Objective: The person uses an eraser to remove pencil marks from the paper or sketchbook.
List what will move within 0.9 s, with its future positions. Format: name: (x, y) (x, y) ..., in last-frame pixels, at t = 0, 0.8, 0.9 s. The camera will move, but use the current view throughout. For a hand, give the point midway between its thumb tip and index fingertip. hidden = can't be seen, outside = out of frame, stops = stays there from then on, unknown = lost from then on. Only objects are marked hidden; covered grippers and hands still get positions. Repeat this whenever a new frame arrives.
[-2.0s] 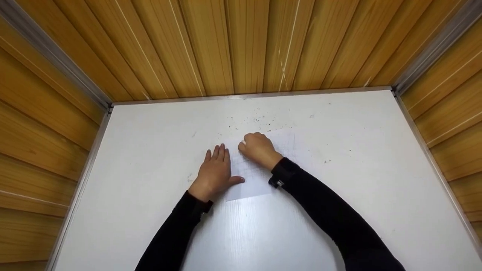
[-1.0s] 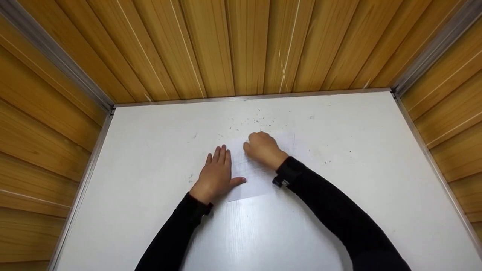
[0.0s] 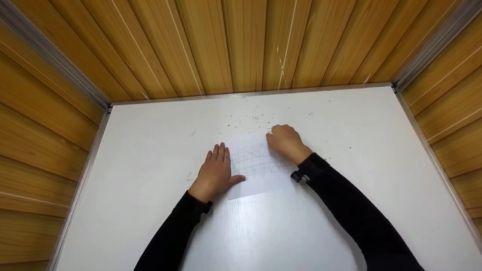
small white eraser: (270, 132) (269, 132) (286, 129)
right hand: (275, 140) (274, 137) (287, 133)

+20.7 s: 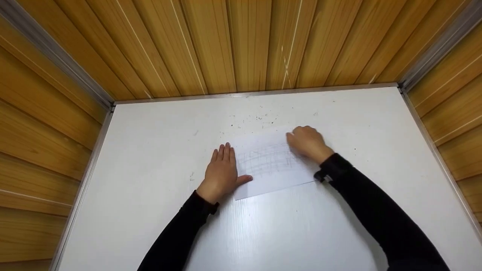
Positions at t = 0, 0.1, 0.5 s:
small white eraser: (291, 133) (306, 133) (293, 136)
right hand: (294, 139) (307, 137) (295, 141)

